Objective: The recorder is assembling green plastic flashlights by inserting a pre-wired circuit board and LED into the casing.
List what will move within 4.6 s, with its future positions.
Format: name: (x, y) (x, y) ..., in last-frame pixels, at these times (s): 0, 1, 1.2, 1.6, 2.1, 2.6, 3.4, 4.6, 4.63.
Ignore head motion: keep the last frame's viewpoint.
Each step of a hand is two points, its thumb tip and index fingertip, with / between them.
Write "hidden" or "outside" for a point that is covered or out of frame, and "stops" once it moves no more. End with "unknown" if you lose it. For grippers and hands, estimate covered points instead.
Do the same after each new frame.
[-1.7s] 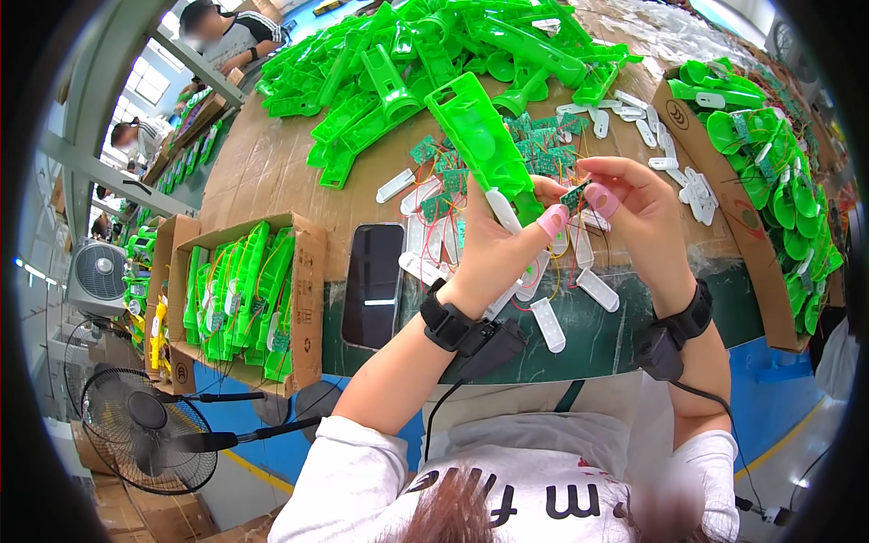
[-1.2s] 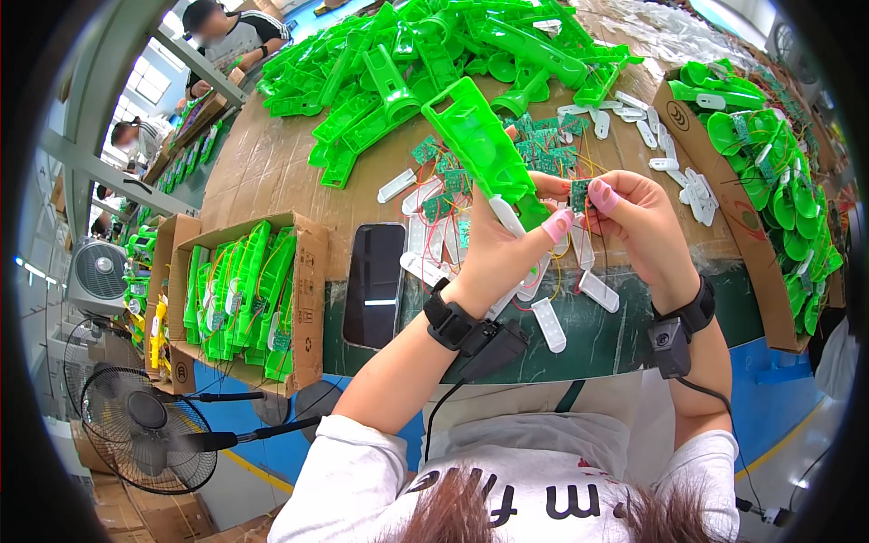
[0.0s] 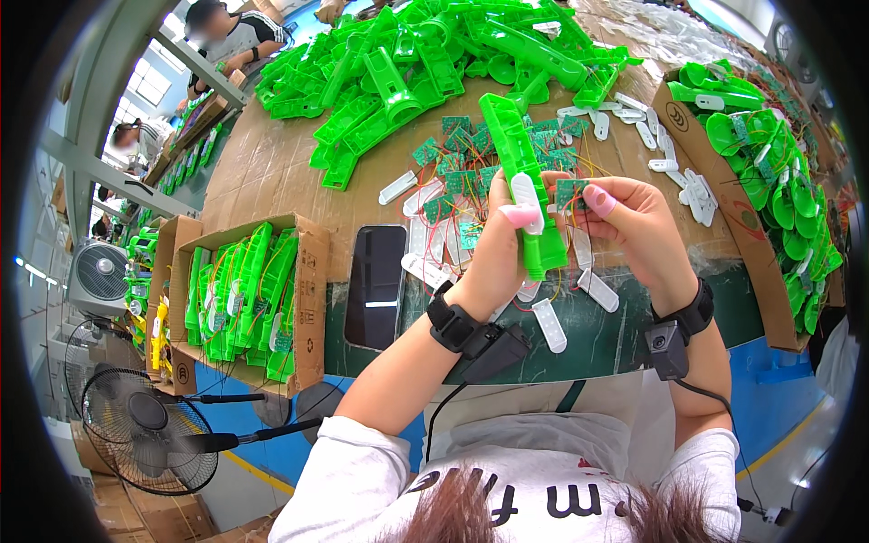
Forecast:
green plastic flashlight casing: (523, 183) (561, 158) (560, 165) (566, 180) (537, 154) (567, 164) (577, 169) (531, 160) (530, 161)
small green circuit board with wires: (572, 195) (566, 209) (563, 208) (576, 193) (568, 205) hidden hidden (609, 197) (610, 197)
left hand: (526, 203)/(537, 163) (555, 201)/(547, 152) (545, 193)/(552, 156) (548, 199)/(549, 158) (541, 221)/(517, 143) (559, 237)/(554, 152) (555, 240)/(565, 159) (524, 212)/(525, 148) (521, 213)/(525, 150)
right hand: (593, 187)/(580, 187) (578, 206)/(576, 208) (578, 203)/(577, 208) (604, 177)/(597, 189) (578, 194)/(581, 189) (575, 196)/(570, 204) (595, 187)/(588, 197) (618, 193)/(615, 181) (618, 194)/(614, 181)

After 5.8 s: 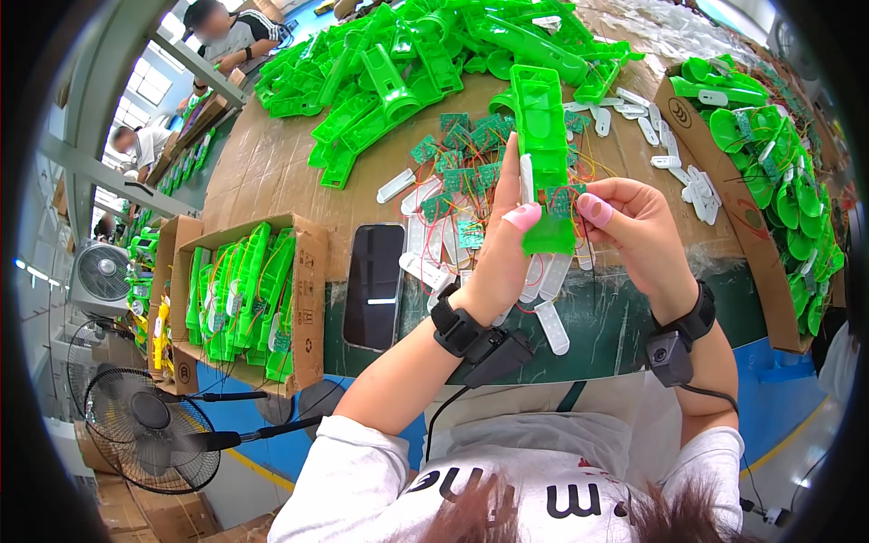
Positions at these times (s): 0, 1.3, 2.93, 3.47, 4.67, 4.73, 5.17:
green plastic flashlight casing: (542, 159) (526, 155) (562, 156) (562, 157) (564, 161) (565, 161) (557, 161)
small green circuit board with wires: (563, 201) (580, 193) (565, 209) (562, 213) (563, 215) (562, 215) (556, 212)
left hand: (532, 207)/(520, 137) (524, 203)/(499, 136) (549, 222)/(530, 147) (537, 192)/(561, 163) (570, 215)/(563, 162) (570, 216)/(564, 163) (561, 212)/(559, 163)
right hand: (588, 200)/(577, 197) (606, 189)/(592, 185) (582, 204)/(578, 210) (579, 209)/(578, 217) (584, 213)/(570, 205) (584, 213)/(569, 206) (583, 210)/(564, 199)

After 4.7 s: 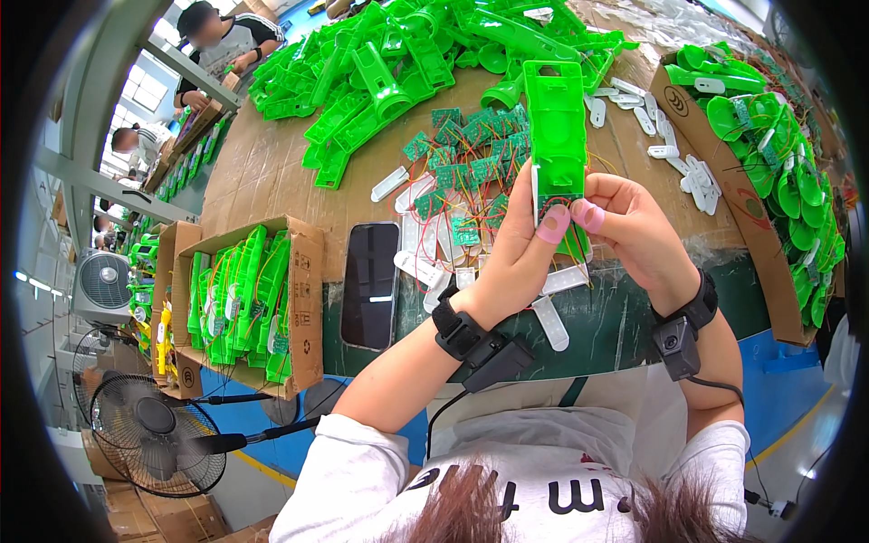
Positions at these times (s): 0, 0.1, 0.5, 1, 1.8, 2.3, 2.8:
green plastic flashlight casing: (557, 153) (558, 153) (549, 154) (555, 151) (551, 148) (546, 150) (577, 143)
right hand: (579, 206)/(564, 199) (579, 207)/(563, 199) (577, 203)/(557, 192) (574, 202)/(557, 198) (571, 200)/(558, 190) (568, 208)/(554, 194) (581, 197)/(569, 169)

